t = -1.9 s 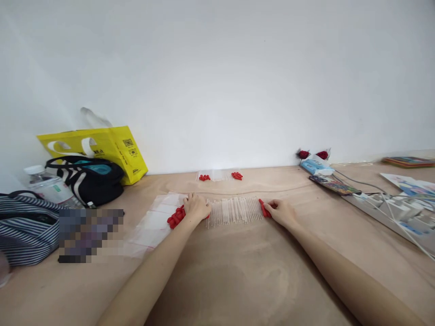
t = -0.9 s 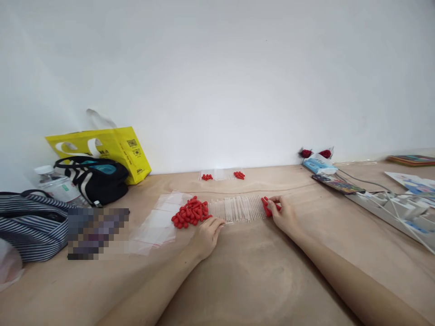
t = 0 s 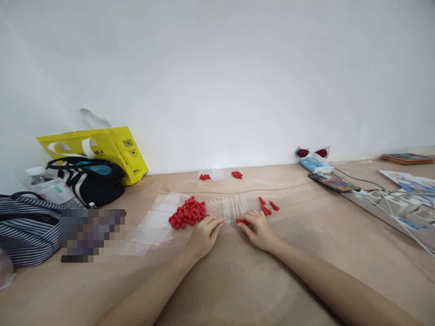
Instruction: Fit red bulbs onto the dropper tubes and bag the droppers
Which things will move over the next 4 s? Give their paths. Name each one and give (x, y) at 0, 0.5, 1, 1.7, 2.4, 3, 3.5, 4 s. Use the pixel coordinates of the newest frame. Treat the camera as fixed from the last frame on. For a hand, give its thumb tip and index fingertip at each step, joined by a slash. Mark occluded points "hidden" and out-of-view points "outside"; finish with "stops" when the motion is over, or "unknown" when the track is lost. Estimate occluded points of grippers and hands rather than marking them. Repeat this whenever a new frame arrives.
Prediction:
red rubber bulb: (242, 221) (239, 222) (240, 228) (239, 225) (240, 232) (240, 220) (252, 189) (263, 194)
clear glass dropper tube: (228, 222) (228, 223) (229, 227) (228, 225) (228, 231) (228, 223) (251, 209) (267, 203)
left hand: (221, 224)/(226, 222) (223, 226)/(230, 223) (224, 230)/(233, 228) (224, 229)/(229, 224) (225, 232)/(225, 237) (221, 227)/(224, 227) (222, 226)/(224, 222) (217, 226)/(217, 220)
right hand: (240, 224)/(236, 223) (235, 225)/(231, 224) (234, 230)/(231, 232) (233, 228)/(231, 224) (234, 235)/(232, 236) (235, 227)/(237, 215) (250, 197)/(248, 193) (263, 198)/(266, 197)

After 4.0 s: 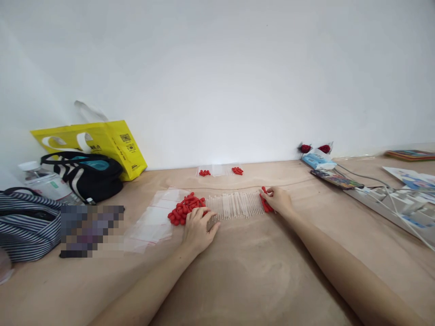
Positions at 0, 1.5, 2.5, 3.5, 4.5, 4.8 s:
red rubber bulb: hidden (250, 215) (241, 223) (242, 226) (244, 230) (245, 231)
clear glass dropper tube: (268, 199) (273, 206) stops
left hand: (216, 223)/(216, 216) (224, 201)/(221, 206) (219, 226)/(225, 225) (224, 227)/(230, 227) (229, 230)/(232, 232) (229, 230)/(232, 233)
right hand: (263, 194)/(266, 194) (250, 219)/(246, 217) (239, 226)/(234, 225) (238, 228)/(237, 230) (237, 232)/(237, 234) (237, 233)/(239, 235)

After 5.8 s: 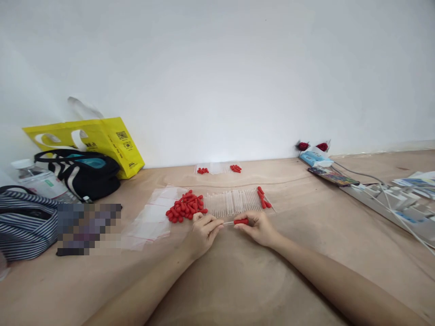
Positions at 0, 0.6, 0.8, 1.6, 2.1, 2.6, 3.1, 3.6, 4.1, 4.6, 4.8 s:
red rubber bulb: (241, 221) (258, 182) (270, 182) (269, 189) stops
red rubber bulb: (264, 205) (264, 205) (264, 205) (264, 205) (263, 204) (244, 206) (235, 224) (236, 223) (237, 227) (238, 224) (242, 223)
clear glass dropper tube: (228, 223) (250, 200) (273, 199) hidden hidden (276, 202) stops
clear glass dropper tube: hidden hidden hidden hidden hidden (227, 216) (226, 223) (228, 222) (230, 227) (228, 224) (230, 223)
left hand: (221, 225)/(225, 224) (222, 221)/(224, 217) (219, 220)/(220, 221) (229, 199)/(223, 203) (229, 197)/(226, 202) (218, 220)/(224, 218) (218, 225)/(224, 224) (226, 225)/(229, 224) (228, 227)/(231, 228) (228, 225)/(230, 228) (227, 225)/(231, 223)
right hand: (235, 227)/(235, 221) (252, 192)/(248, 190) (268, 189)/(266, 192) (262, 202)/(269, 206) (261, 204)/(265, 208) (249, 208)/(249, 211) (236, 229)/(233, 228) (235, 228)/(232, 228) (234, 230)/(235, 232) (232, 228)/(233, 228) (235, 227)/(236, 224)

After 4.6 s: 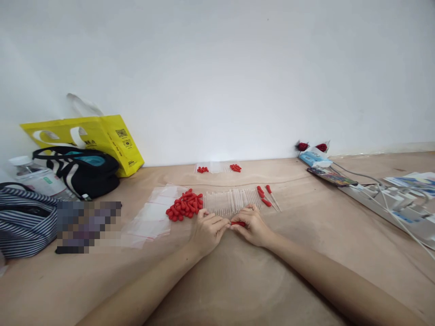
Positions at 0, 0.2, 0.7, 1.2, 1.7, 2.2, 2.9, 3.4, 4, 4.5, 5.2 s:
red rubber bulb: (238, 223) (242, 222) (243, 226) (244, 223) (241, 209) (273, 190) (266, 189) stops
red rubber bulb: (266, 202) (266, 202) (266, 202) (266, 202) (266, 202) (266, 202) (269, 202) (269, 201) (243, 218) (240, 222) (240, 226)
clear glass dropper tube: (228, 223) (230, 222) (231, 226) (232, 224) (228, 217) (277, 205) hidden hidden (273, 202) stops
left hand: (228, 223)/(230, 227) (227, 223)/(231, 222) (226, 227)/(229, 230) (226, 225)/(230, 226) (227, 223)/(232, 221) (225, 225)/(227, 223) (235, 199)/(229, 199) (232, 196)/(229, 196) (219, 222)/(225, 222) (221, 223)/(227, 224) (225, 227)/(229, 228)
right hand: (232, 226)/(233, 227) (235, 226)/(236, 223) (237, 231)/(238, 230) (238, 228)/(240, 226) (234, 213)/(233, 210) (266, 191)/(269, 188) (263, 201)/(266, 203) (265, 200)/(267, 203) (241, 221)/(238, 218) (238, 226)/(237, 225) (237, 229)/(238, 230)

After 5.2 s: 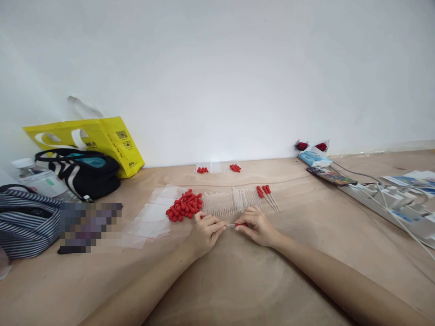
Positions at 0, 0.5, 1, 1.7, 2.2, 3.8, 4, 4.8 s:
red rubber bulb: (239, 225) (241, 226) (241, 222) (241, 212) (267, 179) (263, 188) stops
red rubber bulb: (261, 194) (261, 194) (261, 194) (261, 194) (261, 194) (267, 192) (263, 197) (245, 224)
clear glass dropper tube: (230, 225) (229, 226) (230, 223) (228, 219) (267, 198) hidden hidden (271, 202)
left hand: (224, 227)/(228, 227) (225, 227)/(229, 230) (225, 225)/(229, 224) (223, 222)/(226, 227) (223, 222)/(223, 215) (239, 197)/(232, 197) (238, 195)/(231, 195) (220, 225)/(225, 223)
right hand: (235, 229)/(237, 230) (234, 230)/(236, 231) (235, 228)/(235, 224) (237, 221)/(235, 211) (261, 184)/(262, 183) (261, 192)/(262, 196) unknown

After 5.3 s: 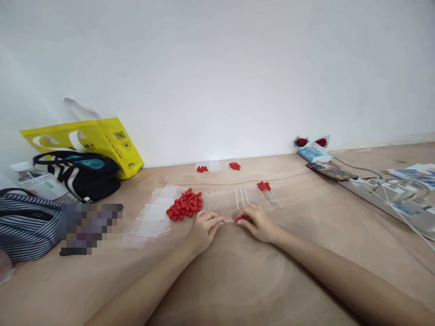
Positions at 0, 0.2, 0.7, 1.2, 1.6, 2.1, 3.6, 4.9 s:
red rubber bulb: (241, 218) (240, 219) (241, 221) (242, 221) (243, 221) (244, 224) (240, 228) (240, 219)
left hand: (221, 222)/(227, 221) (221, 222)/(227, 221) (225, 223)/(228, 224) (226, 223)/(229, 226) (227, 224)/(229, 227) (226, 226)/(230, 228) (227, 226)/(231, 230) (225, 225)/(230, 226)
right hand: (238, 222)/(238, 223) (239, 223)/(238, 224) (237, 225)/(234, 226) (237, 224)/(237, 226) (237, 224)/(236, 226) (237, 226)/(235, 228) (235, 230)/(234, 231) (237, 227)/(236, 215)

